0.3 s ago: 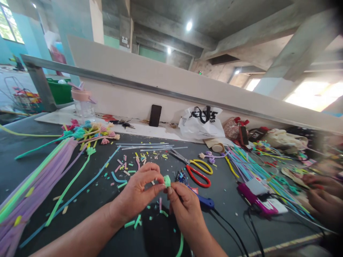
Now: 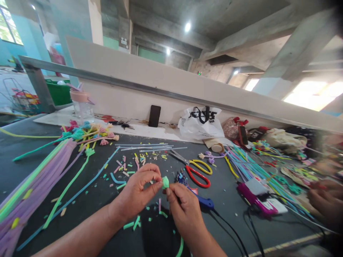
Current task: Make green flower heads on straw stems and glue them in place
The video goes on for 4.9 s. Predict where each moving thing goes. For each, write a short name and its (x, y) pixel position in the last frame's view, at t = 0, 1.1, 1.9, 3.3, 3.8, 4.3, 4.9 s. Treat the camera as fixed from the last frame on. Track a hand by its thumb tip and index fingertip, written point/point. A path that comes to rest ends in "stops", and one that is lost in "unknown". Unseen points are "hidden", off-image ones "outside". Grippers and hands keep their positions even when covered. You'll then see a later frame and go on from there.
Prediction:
green pipe-cleaner flower with stem: (166, 183) (165, 185) (173, 181) (168, 181) (167, 184) (173, 192) (169, 224)
left hand: (161, 182)/(162, 188) (164, 185)/(161, 190) (158, 176)/(155, 191) (161, 183)/(165, 177) (160, 184)/(163, 188) (162, 183)/(164, 188) (169, 217)/(169, 217)
right hand: (168, 188)/(167, 201) (167, 190)/(167, 206) (174, 186)/(170, 194) (169, 185)/(169, 200) (168, 192)/(164, 201) (173, 196)/(174, 213) (176, 222)/(180, 238)

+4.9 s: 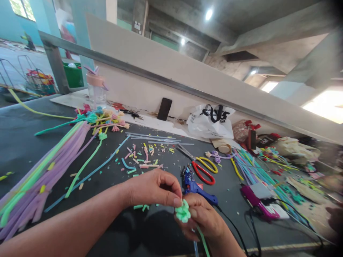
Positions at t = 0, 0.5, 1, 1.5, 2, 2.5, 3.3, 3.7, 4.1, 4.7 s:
green pipe-cleaner flower with stem: (183, 212) (184, 209) (188, 199) (186, 206) (182, 203) (182, 205) (185, 188) (181, 191) (183, 189) (179, 189)
left hand: (184, 206)/(183, 205) (178, 199)/(182, 203) (186, 189)/(181, 193) (185, 202)/(180, 201) (181, 201)/(177, 200) (182, 199)/(180, 200) (184, 182)/(180, 190) (181, 190)/(175, 193) (186, 185)/(177, 195) (177, 192)/(171, 193)
right hand: (190, 211)/(190, 226) (188, 207)/(193, 222) (190, 201)/(190, 214) (191, 209)/(182, 222) (188, 207)/(192, 221) (188, 207)/(191, 222) (188, 194)/(182, 204) (186, 196)/(186, 210) (186, 194)/(184, 207) (184, 194)/(185, 209)

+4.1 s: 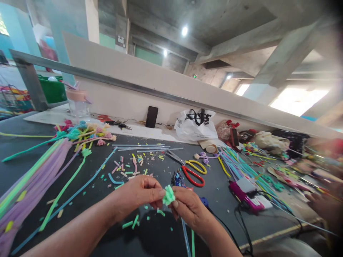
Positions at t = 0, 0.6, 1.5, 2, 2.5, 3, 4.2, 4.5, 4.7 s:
green pipe-cleaner flower with stem: (168, 196) (165, 197) (167, 183) (159, 173) (167, 181) (166, 185) (168, 193) stops
left hand: (169, 192)/(163, 203) (163, 200)/(158, 203) (171, 192)/(178, 201) (162, 179)/(162, 184) (165, 186)/(167, 191) (167, 189)/(166, 198) (168, 196)/(163, 208) stops
right hand: (172, 200)/(172, 215) (170, 201)/(173, 216) (168, 189)/(161, 196) (171, 183)/(169, 186) (181, 181)/(177, 181) (179, 186)/(176, 186) (174, 201)/(174, 203) (174, 196)/(174, 199) (174, 196)/(175, 199)

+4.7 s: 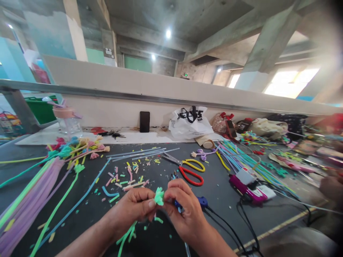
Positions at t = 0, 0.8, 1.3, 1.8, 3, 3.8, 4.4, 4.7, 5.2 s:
green pipe-cleaner flower with stem: (159, 197) (158, 202) (158, 191) (142, 179) (156, 188) (158, 191) (158, 197) (160, 203) (159, 205)
left hand: (158, 200)/(155, 213) (157, 204)/(155, 215) (157, 194)/(148, 208) (142, 185)/(144, 193) (153, 193)/(152, 202) (155, 197)/(154, 207) (156, 199)/(153, 211) (158, 203)/(152, 217) (158, 206)/(157, 217)
right hand: (165, 200)/(165, 204) (167, 201)/(164, 211) (173, 186)/(170, 186) (162, 198)/(163, 206) (169, 189)/(166, 189) (166, 192)/(163, 198) (167, 193)/(164, 195) (163, 198)/(161, 201) (163, 199)/(162, 204)

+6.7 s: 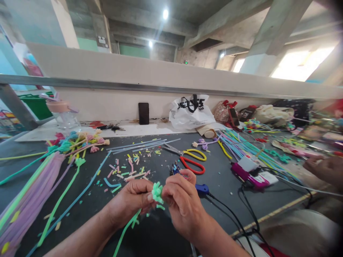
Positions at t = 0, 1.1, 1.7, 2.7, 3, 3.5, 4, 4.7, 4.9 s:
green pipe-cleaner flower with stem: (157, 193) (153, 172) (153, 174) (157, 182) (156, 190) (156, 199) (146, 173) (157, 178) (157, 178)
left hand: (156, 195)/(154, 204) (151, 176)/(151, 185) (152, 178)/(155, 186) (154, 185)/(155, 199) (153, 191)/(148, 204) (151, 197)/(146, 210) (144, 179)/(143, 189) (159, 182)/(153, 195) (158, 184)/(154, 195)
right hand: (167, 189)/(164, 200) (167, 181)/(164, 182) (167, 179)/(165, 179) (170, 179)/(165, 173) (172, 182)/(166, 178) (171, 187)/(169, 190) (165, 189)/(161, 193) (166, 182)/(164, 179) (166, 182)/(164, 181)

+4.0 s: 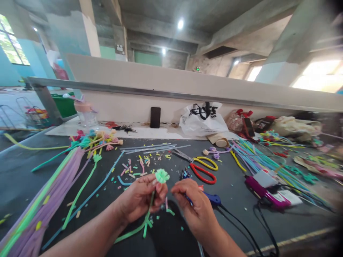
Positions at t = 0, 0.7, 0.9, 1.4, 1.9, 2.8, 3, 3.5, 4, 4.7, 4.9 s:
green pipe-cleaner flower with stem: (161, 177) (170, 182) (170, 183) (170, 185) (170, 189) (167, 194) (159, 182) (167, 175) (175, 190) (176, 179) (175, 180)
left hand: (160, 182)/(158, 192) (172, 187)/(165, 199) (171, 189)/(166, 199) (170, 189)/(162, 202) (169, 193)/(158, 204) (167, 198)/(165, 205) (156, 191)/(157, 202) (164, 182)/(168, 191) (175, 197)/(176, 213) (169, 188)/(168, 181) (168, 186)/(167, 178)
right hand: (178, 194)/(175, 198) (179, 188)/(177, 185) (179, 188)/(177, 187) (179, 190)/(176, 189) (180, 194)/(178, 196) (193, 191)/(186, 187) (193, 185)/(187, 185) (177, 189)/(167, 184) (174, 198)/(172, 214) (177, 185)/(177, 201) (178, 184)/(180, 200)

